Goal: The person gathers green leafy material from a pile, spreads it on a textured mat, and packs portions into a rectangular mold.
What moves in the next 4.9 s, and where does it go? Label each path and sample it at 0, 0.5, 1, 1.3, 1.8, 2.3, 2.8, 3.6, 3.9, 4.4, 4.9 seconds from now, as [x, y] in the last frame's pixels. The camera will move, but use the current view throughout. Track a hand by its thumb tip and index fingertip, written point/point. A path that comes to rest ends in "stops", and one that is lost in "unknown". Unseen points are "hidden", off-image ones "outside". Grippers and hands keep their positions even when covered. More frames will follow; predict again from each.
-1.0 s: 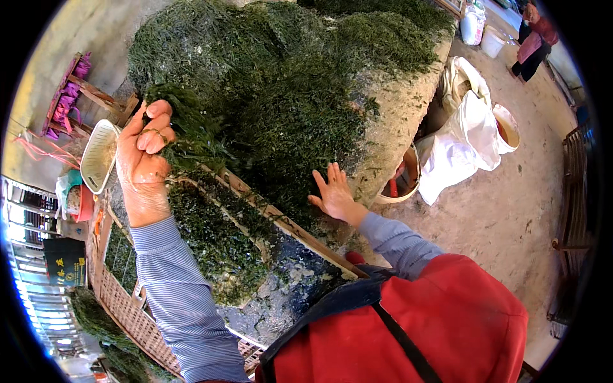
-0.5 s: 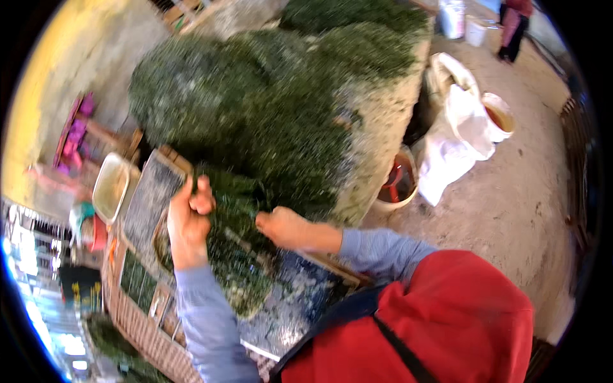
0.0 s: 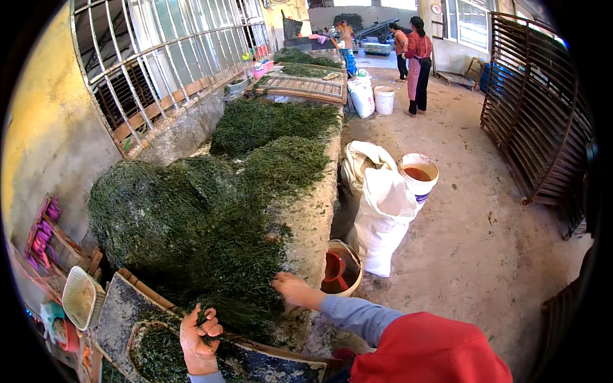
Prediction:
bunch of long green seaweed strands: [211, 312] [243, 357] outside outside outside outside outside outside outside outside outside
left hand: [190, 302]/[203, 313] [253, 366]/[252, 358] outside outside outside unknown
right hand: [281, 289]/[275, 283] [240, 333]/[232, 343] [140, 369]/[144, 376] [146, 373]/[147, 374] outside outside [172, 367]/[154, 347] outside outside outside [149, 360]/[141, 344]

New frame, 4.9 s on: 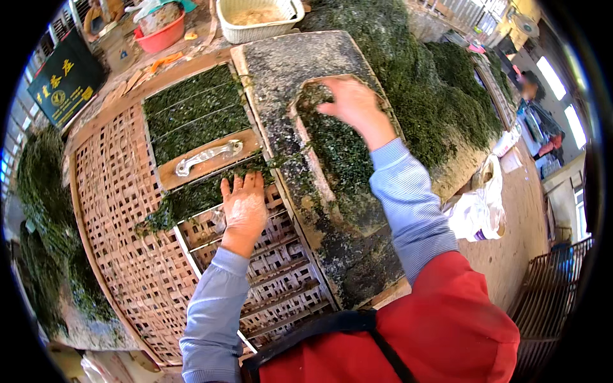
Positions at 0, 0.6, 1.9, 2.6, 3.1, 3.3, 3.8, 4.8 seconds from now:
bunch of long green seaweed strands: [209, 193] [208, 190] [199, 194] [212, 188] [225, 179] [222, 181] [242, 178] [226, 178]
left hand: [255, 195]/[255, 173] [202, 214]/[204, 204] [249, 203]/[250, 188] [204, 208]/[191, 201] [172, 225]/[164, 194] [166, 221]/[163, 200] [188, 200]/[184, 188] [173, 203]/[173, 192]
right hand: [322, 110]/[326, 92] [227, 169]/[220, 154] [235, 162]/[232, 159] [318, 140]/[313, 134] [211, 207]/[197, 200] [207, 207]/[192, 202] [218, 206]/[199, 196] [212, 210]/[204, 197]

